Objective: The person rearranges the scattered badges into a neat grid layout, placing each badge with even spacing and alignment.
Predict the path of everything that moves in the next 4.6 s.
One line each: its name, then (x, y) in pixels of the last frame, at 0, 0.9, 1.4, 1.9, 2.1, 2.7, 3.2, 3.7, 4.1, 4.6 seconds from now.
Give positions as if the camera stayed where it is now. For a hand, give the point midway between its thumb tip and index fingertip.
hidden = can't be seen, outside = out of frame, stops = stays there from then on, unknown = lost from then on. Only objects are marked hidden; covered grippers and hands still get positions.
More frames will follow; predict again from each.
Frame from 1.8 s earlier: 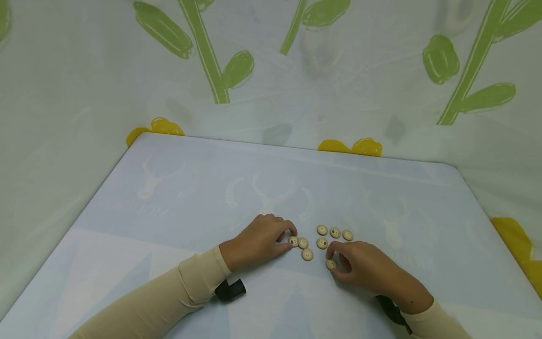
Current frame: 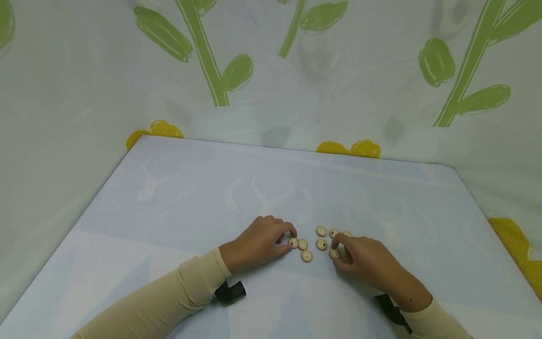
right hand: (333, 256) (333, 253) (333, 252) (332, 251) (332, 251) (332, 250) (337, 256) (342, 262) stops

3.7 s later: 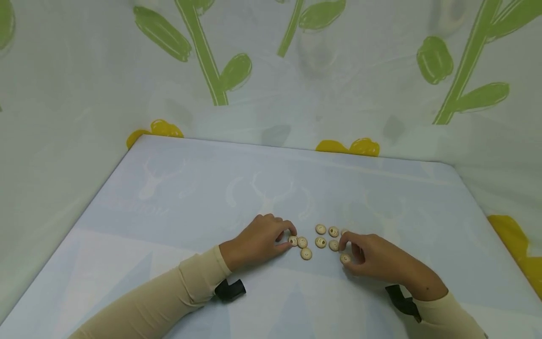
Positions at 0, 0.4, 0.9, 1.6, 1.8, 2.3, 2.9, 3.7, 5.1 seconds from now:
round wooden badge: (346, 258) (345, 259) (345, 258) (345, 258) (346, 256) (347, 250) (349, 246) (348, 247) hidden
right hand: (341, 260) (343, 262) (344, 261) (343, 260) (343, 260) (346, 254) (348, 250) (347, 250) (314, 254)

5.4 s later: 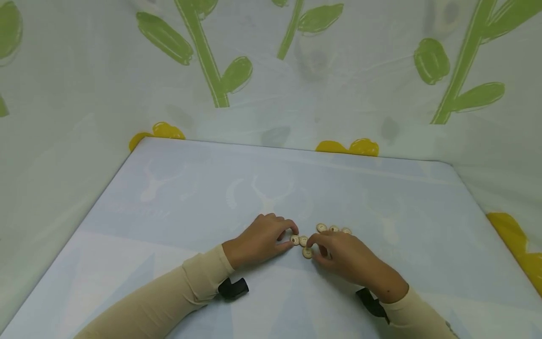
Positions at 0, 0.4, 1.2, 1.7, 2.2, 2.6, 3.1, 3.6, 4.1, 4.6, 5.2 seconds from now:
round wooden badge: (307, 252) (308, 253) (309, 254) (310, 255) (310, 256) (311, 256) (314, 255) (330, 256) (341, 256) (344, 257) (347, 259)
right hand: (310, 256) (307, 258) (309, 258) (309, 259) (309, 261) (309, 260) (312, 259) (329, 261) (339, 259) (343, 262) (345, 263)

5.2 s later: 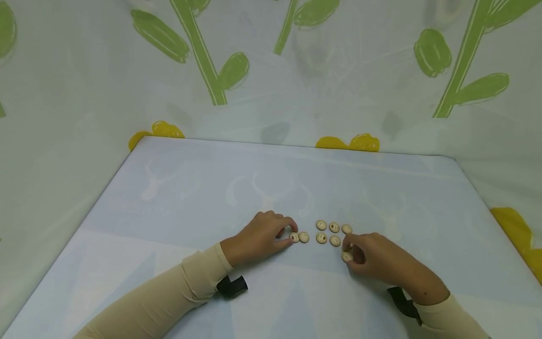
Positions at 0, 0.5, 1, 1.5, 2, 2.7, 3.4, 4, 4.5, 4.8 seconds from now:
right hand: (345, 261) (347, 260) (348, 260) (348, 260) (349, 259) (331, 246) (309, 240) (303, 240) stops

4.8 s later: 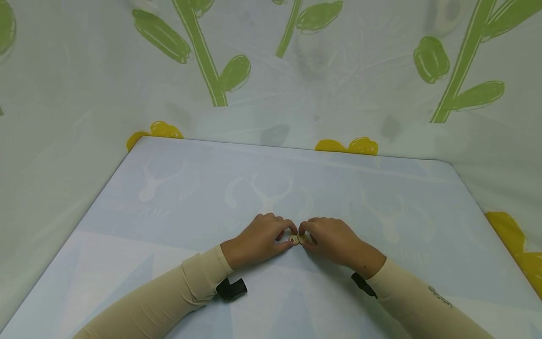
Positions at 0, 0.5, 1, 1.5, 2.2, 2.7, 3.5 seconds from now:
round wooden badge: (302, 239) (308, 240) (317, 248) (323, 252) (332, 259) stops
round wooden badge with dark mark: (294, 239) (294, 239) (294, 239) (294, 239) (294, 240) (295, 240) (309, 251)
left hand: (294, 241) (293, 241) (294, 241) (294, 241) (294, 242) (294, 242) (306, 252)
right hand: (302, 242) (307, 241) (316, 249) (325, 257) (333, 263) stops

